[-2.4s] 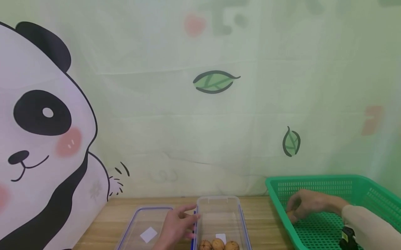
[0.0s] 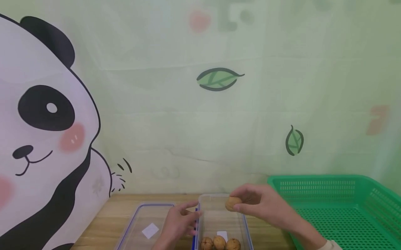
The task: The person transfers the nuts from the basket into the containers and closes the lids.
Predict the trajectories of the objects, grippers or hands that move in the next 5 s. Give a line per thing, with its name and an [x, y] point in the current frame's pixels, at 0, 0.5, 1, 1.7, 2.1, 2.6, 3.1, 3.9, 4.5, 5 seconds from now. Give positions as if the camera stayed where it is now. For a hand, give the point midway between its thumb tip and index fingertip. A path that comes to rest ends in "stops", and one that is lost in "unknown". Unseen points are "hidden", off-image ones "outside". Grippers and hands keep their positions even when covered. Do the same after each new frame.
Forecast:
brown walnut: [233, 203] [216, 216] [211, 223] [209, 230] stops
left hand: [198, 201] [198, 200] [199, 200] [198, 200] [198, 201] [196, 199] [183, 188] [147, 189] [136, 200] [132, 215]
right hand: [228, 196] [211, 207] [206, 215] [203, 221] [203, 222] [203, 220] [201, 204] [164, 206] [163, 214] [165, 220]

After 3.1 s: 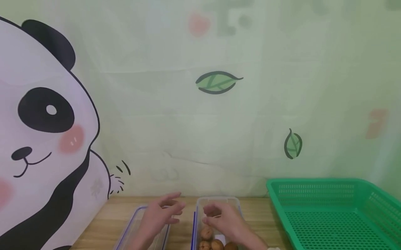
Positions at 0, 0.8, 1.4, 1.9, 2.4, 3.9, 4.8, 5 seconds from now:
clear plastic lid with blue seal: [147, 234] [147, 234] [147, 234] [145, 235] [144, 235] [148, 211] [175, 205] [185, 202]
left hand: [182, 191] [146, 191] [134, 203] [130, 217] [129, 218] [133, 193] [154, 186] [163, 185]
right hand: [199, 207] [162, 208] [161, 217] [163, 222] [163, 223] [172, 197] [196, 188] [205, 187]

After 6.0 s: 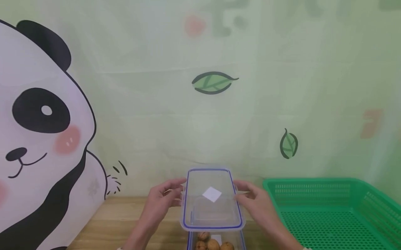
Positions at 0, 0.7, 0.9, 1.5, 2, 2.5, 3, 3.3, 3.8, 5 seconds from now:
clear plastic lid with blue seal: [212, 197] [214, 190] [217, 185] [214, 184] [214, 191] [215, 199] [215, 210] [216, 216] [217, 220] [214, 223]
left hand: [183, 181] [186, 180] [186, 181] [186, 180] [188, 184] [189, 187] [190, 198] [192, 203] [193, 210] [191, 211]
right hand: [228, 182] [231, 178] [231, 179] [231, 177] [231, 180] [231, 185] [231, 195] [231, 201] [231, 205] [230, 210]

